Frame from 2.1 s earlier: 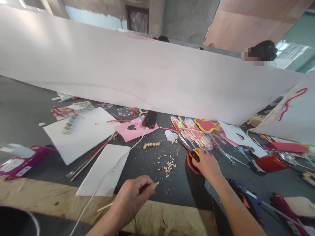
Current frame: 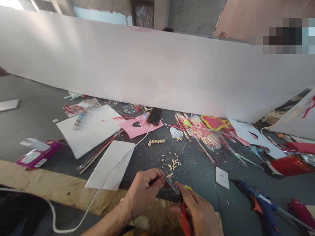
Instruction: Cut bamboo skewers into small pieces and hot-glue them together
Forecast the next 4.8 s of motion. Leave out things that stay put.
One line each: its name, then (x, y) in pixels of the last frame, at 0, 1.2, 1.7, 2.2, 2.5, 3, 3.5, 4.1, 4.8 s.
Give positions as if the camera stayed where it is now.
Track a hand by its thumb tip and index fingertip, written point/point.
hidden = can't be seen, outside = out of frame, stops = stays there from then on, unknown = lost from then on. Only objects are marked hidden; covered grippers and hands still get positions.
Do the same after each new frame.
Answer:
left hand: (165, 177)/(167, 186) (169, 177)/(170, 182) (169, 177)/(171, 188) (171, 177)/(171, 185) (167, 174)/(169, 181) (170, 178)/(170, 186) (168, 175)/(171, 182) (173, 177)/(170, 185) (167, 176)/(168, 179)
right hand: (181, 205)/(174, 182) (179, 200)/(176, 182) (175, 204)/(175, 182) (178, 200)/(175, 183) (178, 198)/(175, 180) (178, 200)/(174, 181) (177, 198)/(175, 179) (179, 199)/(174, 183) (178, 197)/(181, 187)

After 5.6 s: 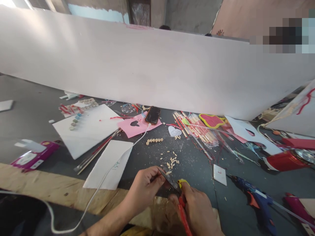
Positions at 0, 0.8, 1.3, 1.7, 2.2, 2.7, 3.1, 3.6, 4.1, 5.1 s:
right hand: (176, 192)/(177, 189) (178, 196)/(177, 186) (177, 193)/(179, 187) (177, 199)/(179, 184) (176, 191)/(177, 190) (175, 200)/(178, 185) (177, 194)/(176, 192) (178, 199)/(177, 185) (177, 197)/(176, 190) (179, 196)/(179, 188)

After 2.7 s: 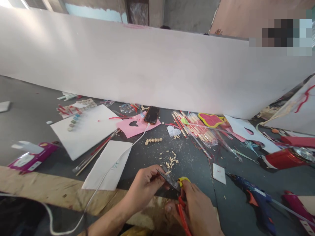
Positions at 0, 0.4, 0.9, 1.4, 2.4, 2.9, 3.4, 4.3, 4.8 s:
left hand: (166, 176)/(168, 184) (168, 174)/(167, 182) (164, 173)/(167, 181) (168, 174)/(166, 184) (170, 173)/(170, 182) (166, 172)/(168, 176) (168, 175)/(167, 180) (166, 172)/(166, 180) (169, 179)/(165, 183)
right hand: (174, 199)/(177, 184) (177, 193)/(176, 191) (177, 198)/(177, 184) (176, 196)/(176, 189) (179, 196)/(179, 188) (178, 191)/(179, 184) (179, 197)/(178, 183) (176, 196)/(176, 183) (175, 196)/(176, 187)

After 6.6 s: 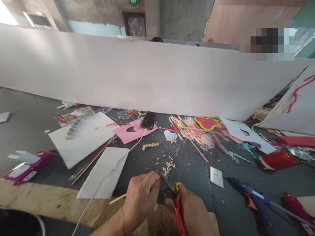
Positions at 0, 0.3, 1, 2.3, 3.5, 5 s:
bamboo skewer: (117, 199) (163, 176) (163, 175) (162, 173) (163, 177) (163, 172)
left hand: (157, 178)/(158, 188) (165, 178)/(161, 184) (163, 179)/(161, 186) (160, 174)/(161, 181) (164, 179)/(162, 185) (163, 174)/(163, 180)

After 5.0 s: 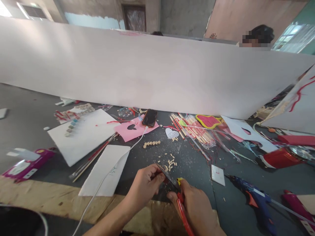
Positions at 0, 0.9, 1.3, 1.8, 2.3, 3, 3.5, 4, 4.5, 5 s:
bamboo skewer: (165, 170) (166, 174) (166, 173) (166, 171) (167, 177) (166, 176) (165, 176) (164, 172) (165, 175) (166, 175)
left hand: (166, 172)/(166, 178) (168, 176)/(165, 183) (165, 175)/(166, 182) (165, 173)/(166, 178) (169, 178)/(165, 184) (165, 183)/(165, 185) (166, 178)/(165, 186) (164, 174)/(163, 179) (166, 178)/(166, 185) (168, 175)/(163, 184)
right hand: (174, 191)/(177, 186) (175, 195)/(175, 187) (173, 193)/(176, 193) (176, 193)/(177, 183) (176, 195)/(176, 190) (175, 200)/(176, 185) (175, 195)/(176, 195) (174, 196)/(178, 184) (176, 199)/(177, 187) (173, 198)/(175, 200)

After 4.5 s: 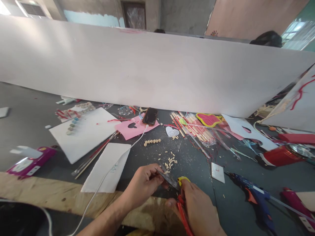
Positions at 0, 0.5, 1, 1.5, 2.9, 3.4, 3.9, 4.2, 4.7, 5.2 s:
scissors with red and yellow handles: (179, 189) (179, 194) (181, 188) (180, 192) (202, 147) stops
bamboo skewer: (165, 172) (166, 172) (166, 171) (166, 172) (162, 178) (170, 184) (128, 182) (128, 184) (170, 185) (165, 182)
left hand: (166, 175)/(166, 182) (168, 172)/(164, 181) (166, 173)/(165, 179) (168, 175)/(166, 180) (165, 177)/(160, 184) (167, 185)/(169, 193) (171, 191)/(170, 199) (169, 191)/(168, 199) (166, 186)/(169, 191) (164, 182)/(165, 189)
right hand: (176, 196)/(177, 184) (173, 194)/(175, 197) (177, 199)/(179, 182) (177, 191)/(177, 186) (204, 143)/(205, 139) (175, 177)/(177, 198) (175, 187)/(179, 205) (176, 189)/(181, 207) (180, 183)/(180, 205) (207, 147)/(207, 141)

